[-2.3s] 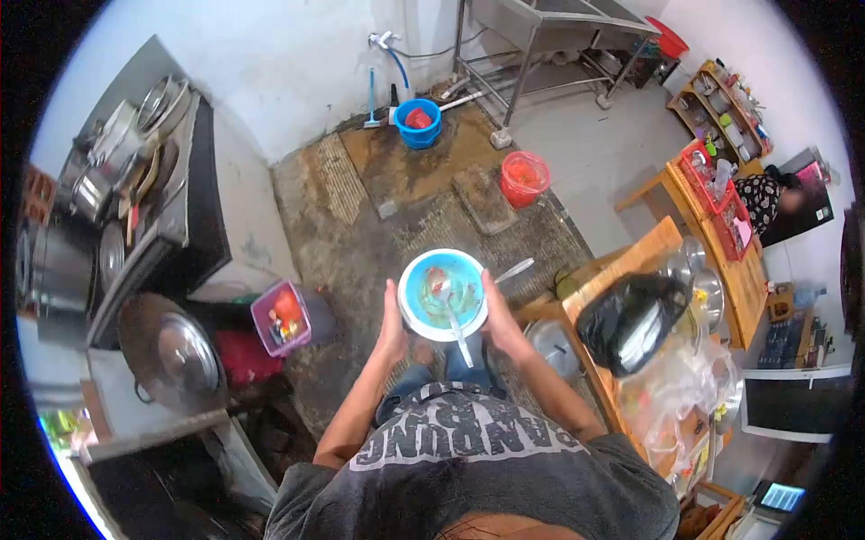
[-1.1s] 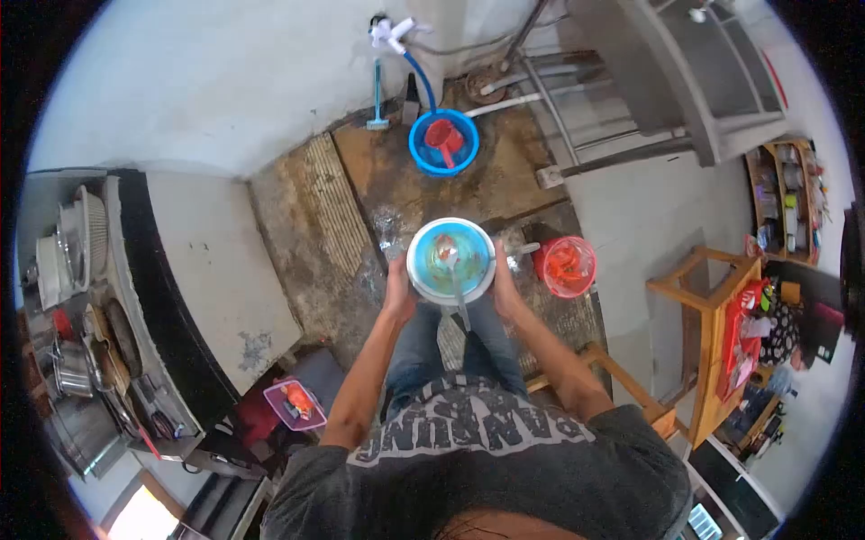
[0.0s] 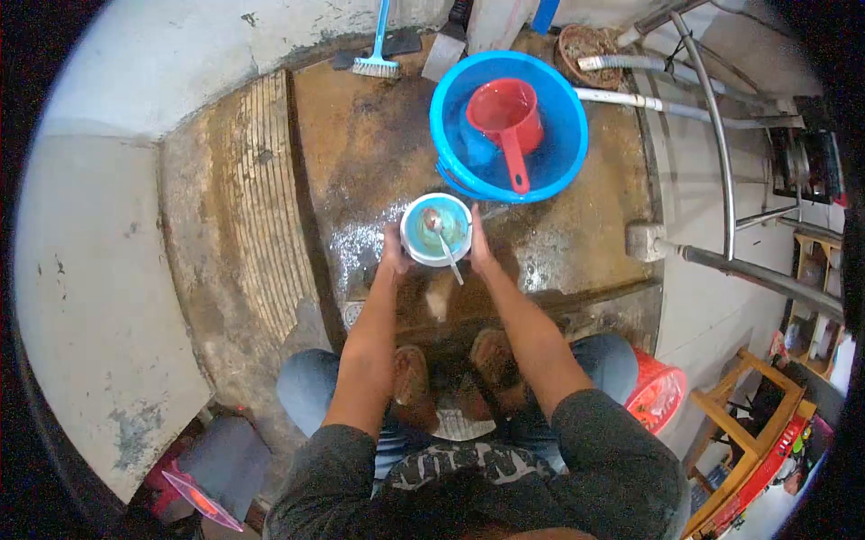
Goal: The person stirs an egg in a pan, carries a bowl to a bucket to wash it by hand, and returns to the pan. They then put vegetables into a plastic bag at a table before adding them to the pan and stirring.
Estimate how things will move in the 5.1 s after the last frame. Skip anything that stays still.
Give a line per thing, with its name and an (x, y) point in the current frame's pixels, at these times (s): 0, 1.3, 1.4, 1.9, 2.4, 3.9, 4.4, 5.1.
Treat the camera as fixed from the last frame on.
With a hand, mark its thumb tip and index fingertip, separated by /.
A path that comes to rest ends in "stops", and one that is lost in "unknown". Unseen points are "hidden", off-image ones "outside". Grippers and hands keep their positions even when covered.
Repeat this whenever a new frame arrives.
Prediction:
red plastic water dipper: (504, 117) (497, 126) (493, 138) (493, 159) (494, 158) (474, 108) (474, 108) hidden
left hand: (396, 221)/(418, 222) (424, 208)/(434, 203) (422, 204)/(436, 199) (441, 191)/(454, 195) (425, 188)/(433, 187) (379, 222)/(408, 240) outside outside
right hand: (477, 207)/(455, 210) (496, 160)/(494, 177) (481, 185)/(484, 196) (460, 195)/(463, 198) (460, 196)/(463, 204) (416, 149)/(427, 118) unknown

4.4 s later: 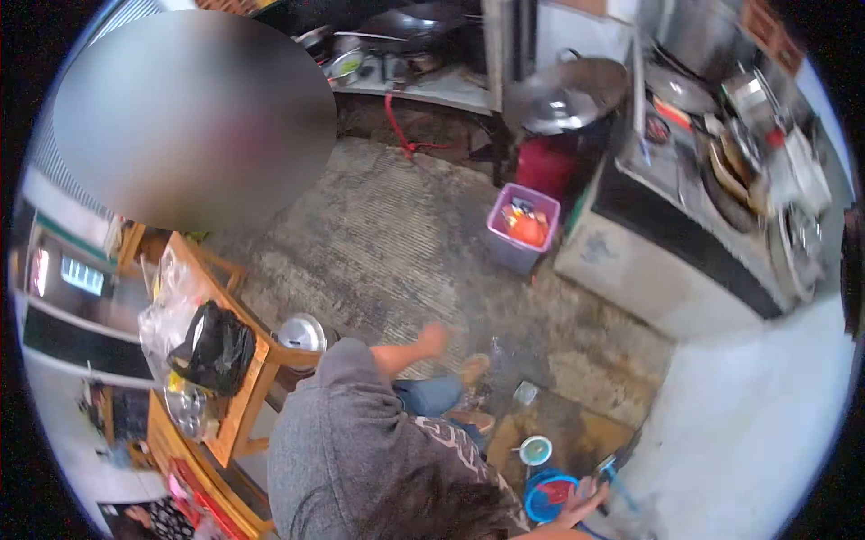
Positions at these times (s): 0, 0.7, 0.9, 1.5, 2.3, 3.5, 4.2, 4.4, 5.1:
yellow egg mixture: hidden hidden hidden hidden (235, 51) (249, 51) (258, 54) stops
left hand: (440, 344)/(443, 337) (316, 242)/(318, 240) (300, 228)/(302, 227) (254, 228)/(254, 235) (236, 158)/(235, 161) (234, 134)/(235, 136) (232, 135)/(234, 136) (237, 137)/(239, 139) (232, 130)/(234, 133)
right hand: (589, 496)/(599, 481) (421, 227)/(434, 221) (401, 191)/(407, 193) (299, 133)/(309, 129) (240, 70)/(242, 67) (260, 51)/(260, 49) stops

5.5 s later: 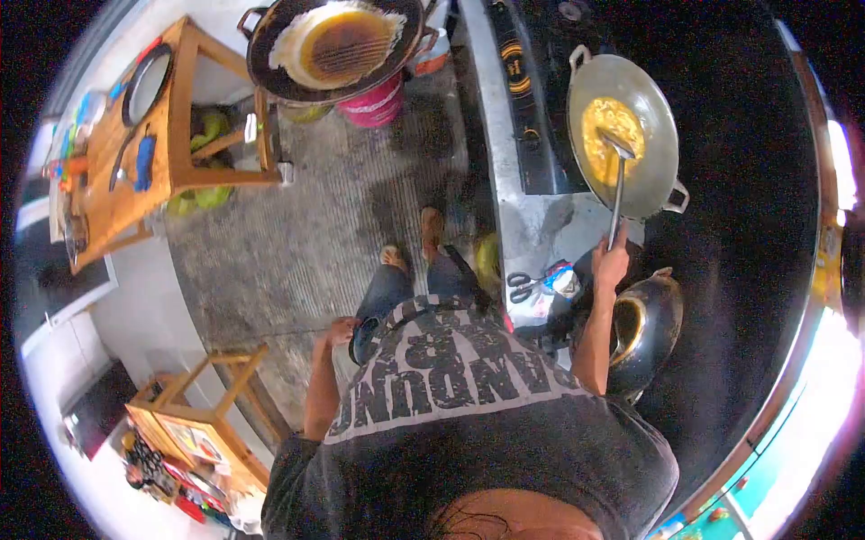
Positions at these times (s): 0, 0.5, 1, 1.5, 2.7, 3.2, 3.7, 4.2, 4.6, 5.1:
long metal spatula: (619, 185) (642, 215) stops
yellow egg mixture: (612, 138) (632, 148) stops
black stove knob: (530, 138) (534, 140) (549, 141) hidden hidden hidden hidden hidden hidden hidden
left hand: (358, 330)/(358, 324) (354, 372)/(358, 377) (346, 367)/(350, 369) (346, 382)/(351, 379) (265, 496)/(255, 505) (259, 512)/(253, 517) (262, 493)/(248, 499) (261, 496)/(244, 499) (264, 496)/(245, 499) (257, 503)/(241, 503)
right hand: (606, 238)/(626, 222) (512, 132)/(518, 161) (523, 138)/(530, 158) (403, 253)/(398, 246) (240, 488)/(244, 486) (248, 482)/(249, 479) (250, 485)/(250, 481) (249, 482)/(247, 479) (250, 485)/(249, 482) (252, 500)/(248, 501)

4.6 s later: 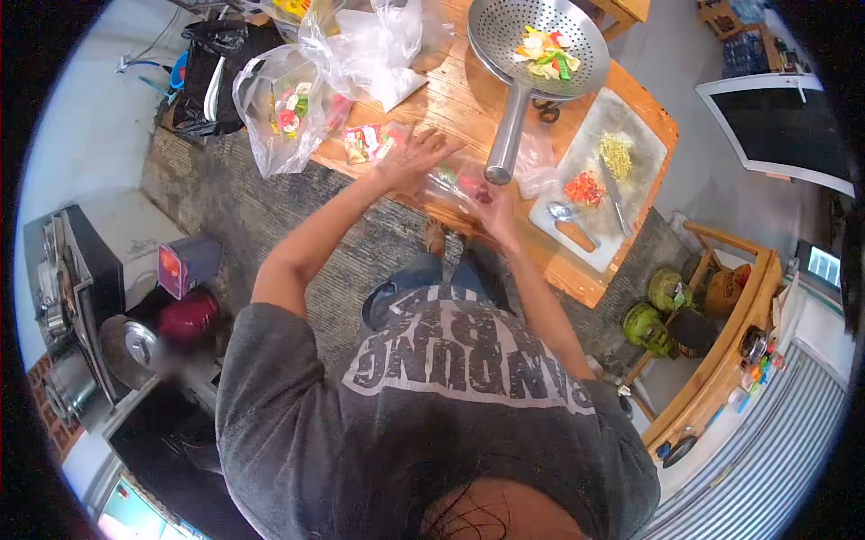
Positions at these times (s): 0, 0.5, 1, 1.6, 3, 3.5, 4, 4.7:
small clear bag of vegetable strips: (456, 182) (470, 231) (544, 374) (541, 495) outside (515, 539) outside outside
left hand: (420, 181)/(463, 141) (451, 225)/(497, 199) (509, 350)/(564, 352) (536, 463)/(555, 467) outside (525, 529)/(516, 531) (526, 528)/(517, 532) (535, 538)/outside
right hand: (471, 188)/(473, 180) (481, 256)/(486, 231) (527, 384)/(528, 369) (533, 505)/(545, 496) outside outside/(515, 538) outside outside

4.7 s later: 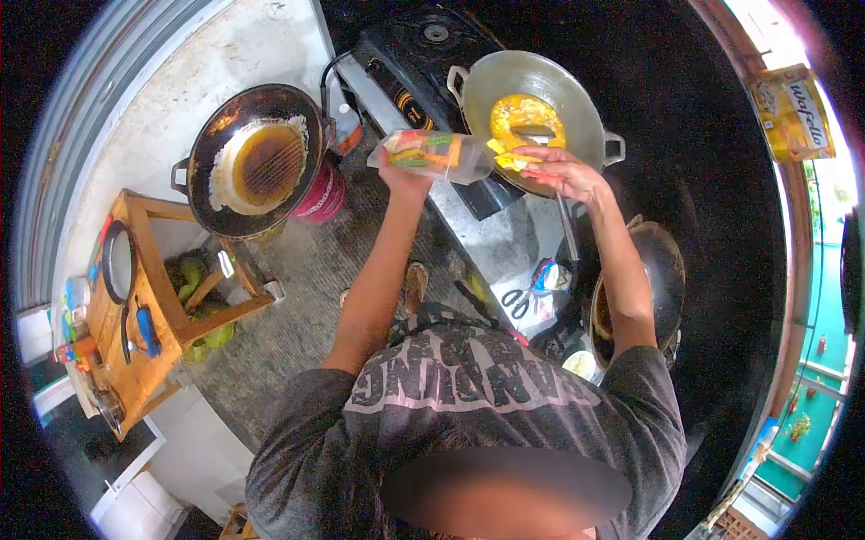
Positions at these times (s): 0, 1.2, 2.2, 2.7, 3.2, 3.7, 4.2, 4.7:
small clear bag of vegetable strips: (430, 154) (442, 169) (429, 186) (440, 178) (436, 173) (422, 183) (357, 274) (336, 445)
yellow vegetable pieces: (507, 157) (497, 124) (497, 124) (497, 124) (497, 124) (497, 124) (497, 124) hidden
green vegetable pieces: hidden hidden hidden (461, 202) (461, 195) (490, 210) hidden hidden
left hand: (380, 148)/(407, 130) (395, 157)/(421, 140) (387, 174)/(410, 158) (394, 164)/(418, 143) (396, 163)/(418, 144) (377, 176)/(400, 154) (311, 280)/(327, 254) (319, 463)/(316, 445)
right hand: (534, 166)/(515, 152) (457, 200)/(445, 172) (460, 210)/(455, 194) (465, 209)/(457, 183) (458, 201)/(457, 181) (484, 218)/(480, 211) (523, 152)/(516, 138) (349, 424)/(312, 418)

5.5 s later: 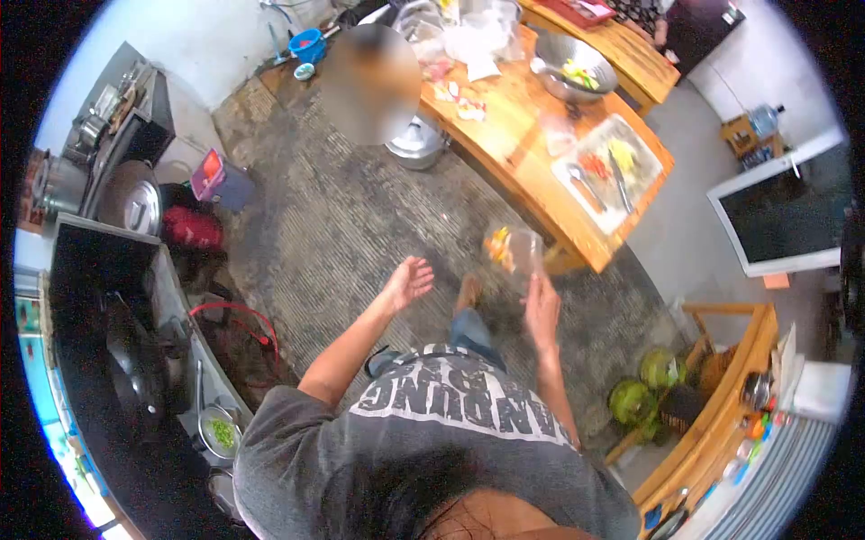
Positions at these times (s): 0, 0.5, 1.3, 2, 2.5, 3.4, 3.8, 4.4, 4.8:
small clear bag of vegetable strips: (512, 250) (479, 80) outside (393, 11) hidden hidden hidden hidden hidden
large translucent plastic bag: (426, 34) (426, 34) (402, 18) (389, 15) (396, 17) (422, 37) hidden hidden hidden
small clear bag of round sliced ingredients: hidden (414, 15) hidden hidden (389, 54) (471, 189) (451, 376) (481, 512) outside
left hand: (416, 258)/(426, 261) (417, 52)/(416, 42) (383, 25)/(385, 22) (377, 22)/(383, 17) (373, 13)/(368, 14) (452, 167)/(449, 169) (467, 356)/(462, 359) (482, 514)/(488, 503) outside
right hand: (536, 277)/(535, 269) (506, 84)/(502, 75) outside (411, 8)/(418, 6) (412, 26)/(430, 8) (446, 177)/(447, 179) (463, 373)/(453, 371) (468, 535)/(473, 537) outside

